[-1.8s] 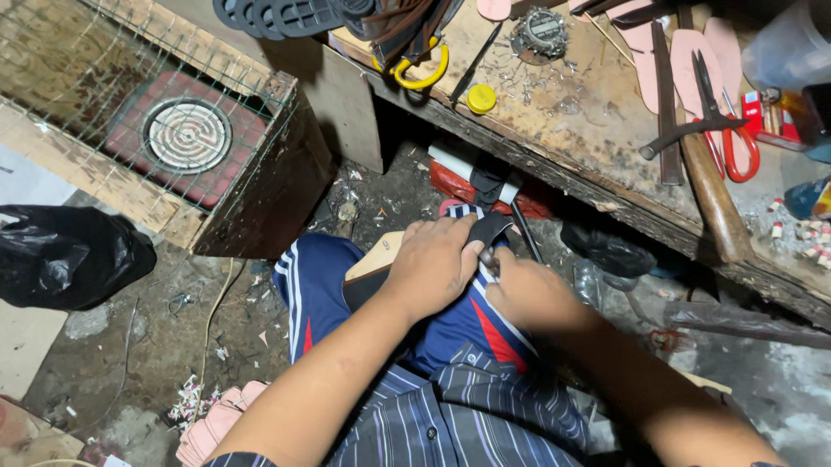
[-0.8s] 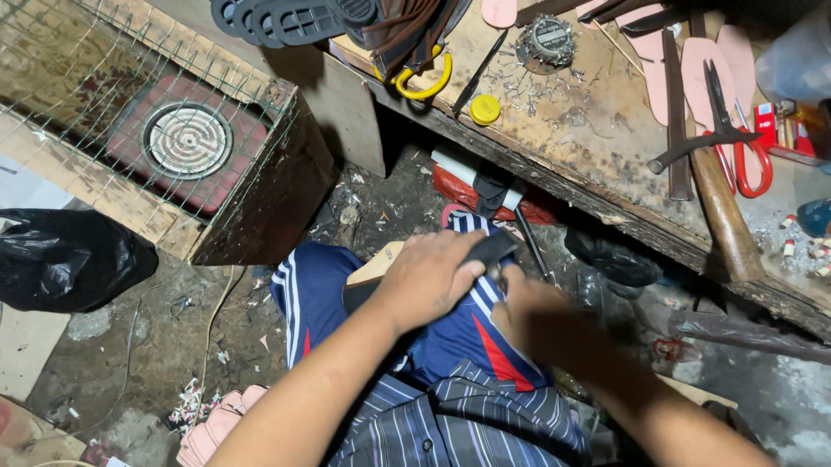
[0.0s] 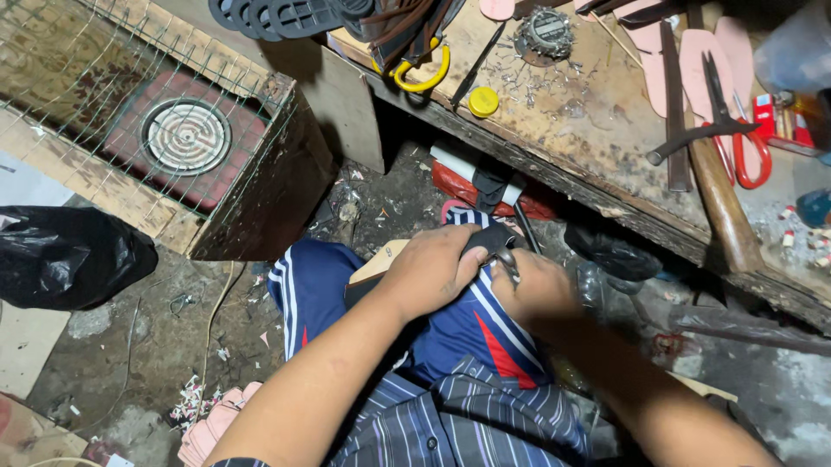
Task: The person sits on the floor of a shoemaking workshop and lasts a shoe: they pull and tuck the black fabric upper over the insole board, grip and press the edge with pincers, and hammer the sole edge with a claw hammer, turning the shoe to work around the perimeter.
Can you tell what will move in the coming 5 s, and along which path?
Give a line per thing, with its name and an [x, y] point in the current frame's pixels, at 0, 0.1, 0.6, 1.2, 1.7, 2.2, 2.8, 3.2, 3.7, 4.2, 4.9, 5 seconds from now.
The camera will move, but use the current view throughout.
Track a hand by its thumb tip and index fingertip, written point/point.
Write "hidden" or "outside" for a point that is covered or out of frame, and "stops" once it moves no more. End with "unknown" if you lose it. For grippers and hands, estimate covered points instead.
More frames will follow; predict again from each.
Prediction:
left hand: [482, 255]/[478, 235] [478, 245]/[475, 220] [479, 244]/[483, 219] [493, 261]/[498, 226] [490, 263]/[482, 232] [486, 261]/[474, 242] [496, 254]/[486, 233] [493, 263]/[486, 236] [499, 263]/[489, 229] [491, 253]/[485, 237] [494, 254]/[485, 238] [493, 265]/[485, 241]
right hand: [500, 268]/[510, 264] [494, 258]/[503, 256] [496, 276]/[503, 262] [509, 295]/[521, 271] [516, 285]/[525, 273] [510, 283]/[516, 268] [511, 276]/[518, 271] [512, 281]/[519, 274] [525, 284]/[530, 259] [520, 279]/[522, 274] [521, 273]/[523, 267] [513, 281]/[516, 265]

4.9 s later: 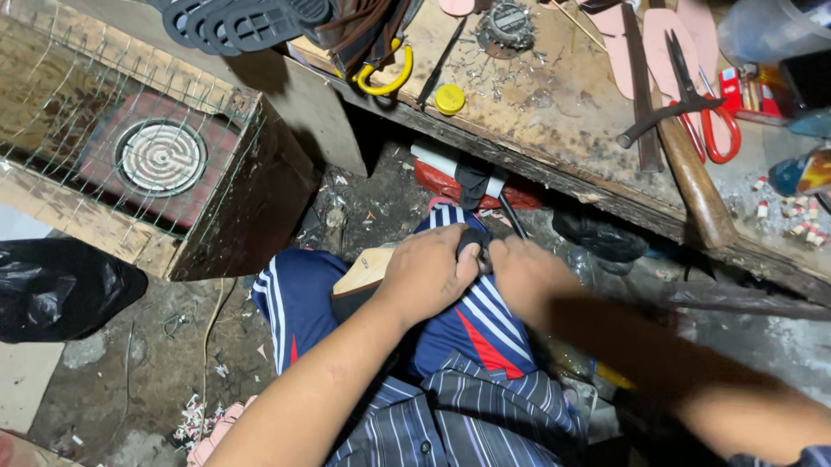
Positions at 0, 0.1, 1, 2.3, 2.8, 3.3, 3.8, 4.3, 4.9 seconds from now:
black shoe on wooden last: [409, 271] [410, 273] [410, 276] [418, 272] [416, 271] [417, 263] [397, 294] [401, 291] [403, 293]
metal pincers: [486, 261] [494, 260] [489, 269] [496, 271] [450, 316] [525, 396] hidden hidden hidden
wooden-handled claw hammer: [686, 162] [686, 162] [686, 162] [686, 162] [686, 162] [683, 159] [482, 257] [470, 244] [415, 281]
left hand: [474, 250]/[465, 234] [474, 261]/[464, 238] [472, 265]/[465, 240] [470, 265]/[471, 236] [477, 251]/[472, 235] [472, 254]/[467, 222] [380, 221]/[405, 214] [352, 188]/[413, 211] [342, 184]/[419, 209]
right hand: [504, 266]/[506, 260] [496, 275]/[499, 258] [485, 282]/[500, 276] [487, 301]/[490, 302] [441, 340]/[453, 320] [649, 189]/[693, 171] [495, 289]/[496, 265] [470, 276]/[473, 267] [449, 300]/[463, 268]

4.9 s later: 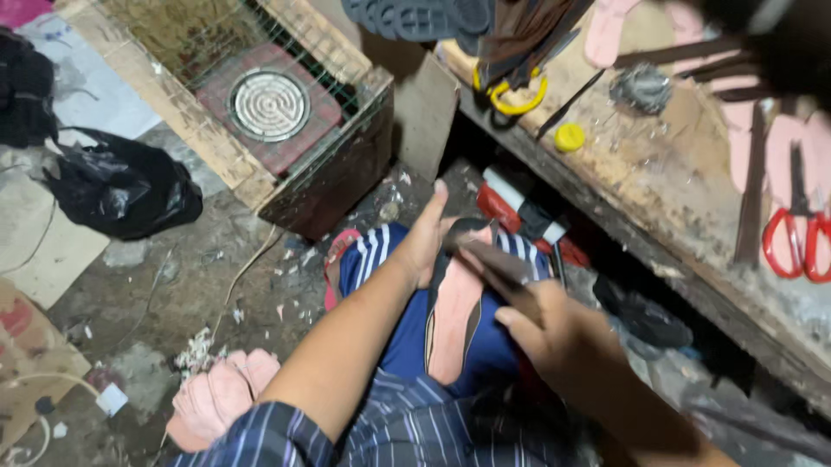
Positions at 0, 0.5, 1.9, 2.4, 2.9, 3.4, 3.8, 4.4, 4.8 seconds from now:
black shoe on wooden last: [458, 301] [458, 300] [441, 305] [443, 324] [445, 274] [458, 277] [417, 260] [443, 285] [436, 279]
metal pincers: hidden hidden [488, 367] [539, 385] [505, 323] [526, 283] [457, 263] [497, 355] [487, 298]
wooden-handled claw hammer: [517, 292] [484, 303] [751, 242] stops
left hand: [440, 181]/[497, 228] [443, 176]/[497, 229] [470, 327]/[472, 278] [471, 363]/[487, 328] [468, 266]/[466, 239] [502, 301]/[498, 247] [434, 255]/[434, 216] [462, 277]/[470, 249] [456, 275]/[456, 244]
right hand: [511, 322]/[530, 297] [496, 329]/[519, 320] [488, 369]/[467, 357] [505, 367]/[503, 382] [470, 297]/[466, 297] [525, 299]/[532, 276] [442, 266]/[462, 254] [454, 353]/[464, 338] [472, 310]/[478, 284]

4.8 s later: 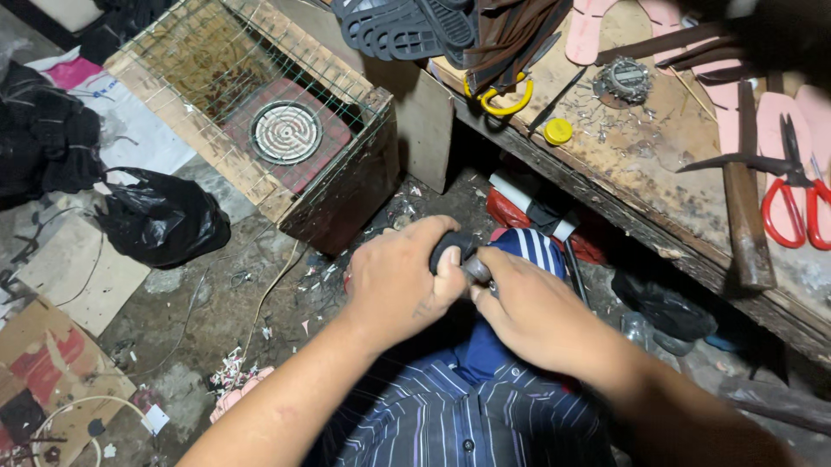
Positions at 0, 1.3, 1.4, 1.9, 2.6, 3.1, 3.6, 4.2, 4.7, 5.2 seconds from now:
black shoe on wooden last: [436, 263] [430, 276] [426, 280] [453, 295] [434, 288] [445, 300] [433, 291] [436, 286] [430, 281] [429, 280]
metal pincers: [480, 274] [458, 294] [450, 299] [491, 308] [465, 345] [492, 361] [448, 337] [468, 355] [438, 332] [442, 300]
left hand: [454, 258]/[452, 232] [442, 265]/[448, 249] [438, 262]/[441, 245] [464, 297]/[461, 270] [445, 282]/[450, 264] [457, 293]/[455, 268] [437, 284]/[446, 260] [435, 286]/[433, 263] [420, 273]/[428, 259] [423, 276]/[426, 258]
right hand: [472, 292]/[477, 269] [443, 308]/[454, 302] [441, 314]/[452, 296] [486, 332]/[504, 319] [443, 342]/[444, 338] [466, 335]/[457, 343] [435, 343]/[441, 322] [439, 320]/[439, 328] [420, 330]/[430, 317] [433, 309]/[440, 312]

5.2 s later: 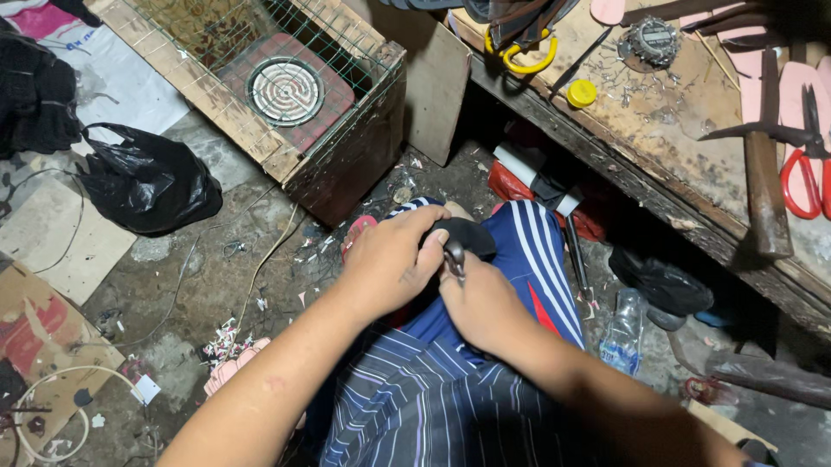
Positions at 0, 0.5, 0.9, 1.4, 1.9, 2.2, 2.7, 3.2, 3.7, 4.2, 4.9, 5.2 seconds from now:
metal pincers: [456, 266] [443, 303] [468, 309] [443, 277] [461, 304] [438, 251] [433, 308] [445, 308] [454, 297] [439, 256] [448, 290] [433, 295]
left hand: [444, 236]/[446, 219] [427, 216]/[430, 206] [431, 237]/[434, 213] [432, 237]/[439, 217] [428, 235]/[436, 217] [430, 228]/[423, 206] [428, 230]/[418, 215] [427, 228]/[416, 215] [428, 236]/[412, 223] [430, 228]/[409, 211] [432, 225]/[406, 202] [428, 235]/[398, 221]
right hand: [447, 274]/[453, 278] [423, 299]/[426, 300] [436, 278]/[431, 285] [439, 293]/[457, 274] [433, 274]/[415, 282] [430, 267]/[443, 265] [417, 288]/[399, 286] [432, 286]/[417, 284] [437, 274]/[418, 280] [425, 260]/[433, 262] [420, 266]/[418, 272] [428, 262]/[406, 274]

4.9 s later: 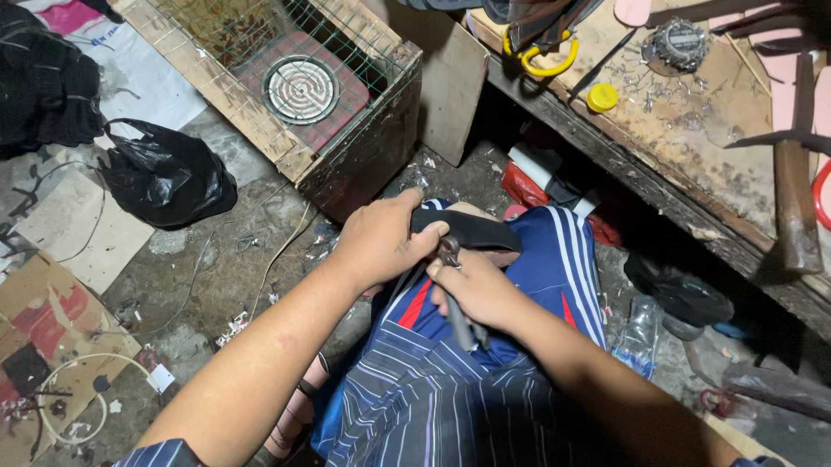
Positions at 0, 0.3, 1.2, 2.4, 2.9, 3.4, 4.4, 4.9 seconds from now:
black shoe on wooden last: [461, 232] [460, 236] [454, 237] [491, 270] [492, 272] [496, 272] [443, 261] [506, 241]
metal pincers: [458, 296] [443, 300] [537, 301] [572, 364] stops
wooden-handled claw hammer: [793, 193] [793, 193] [793, 193] [666, 258] [582, 231] [723, 203] [646, 275] [667, 255]
left hand: [444, 230]/[419, 205] [439, 239]/[410, 224] [436, 246]/[407, 227] [511, 167]/[532, 211] [519, 168]/[532, 214] [516, 162]/[531, 211] [460, 267]/[479, 233] [544, 272]/[538, 211]
right hand: [431, 270]/[428, 275] [439, 267]/[417, 278] [524, 323]/[533, 284] [605, 301]/[598, 307] [565, 277]/[579, 264] [640, 214]/[635, 223] [616, 287]/[612, 239] [639, 281]/[652, 238]

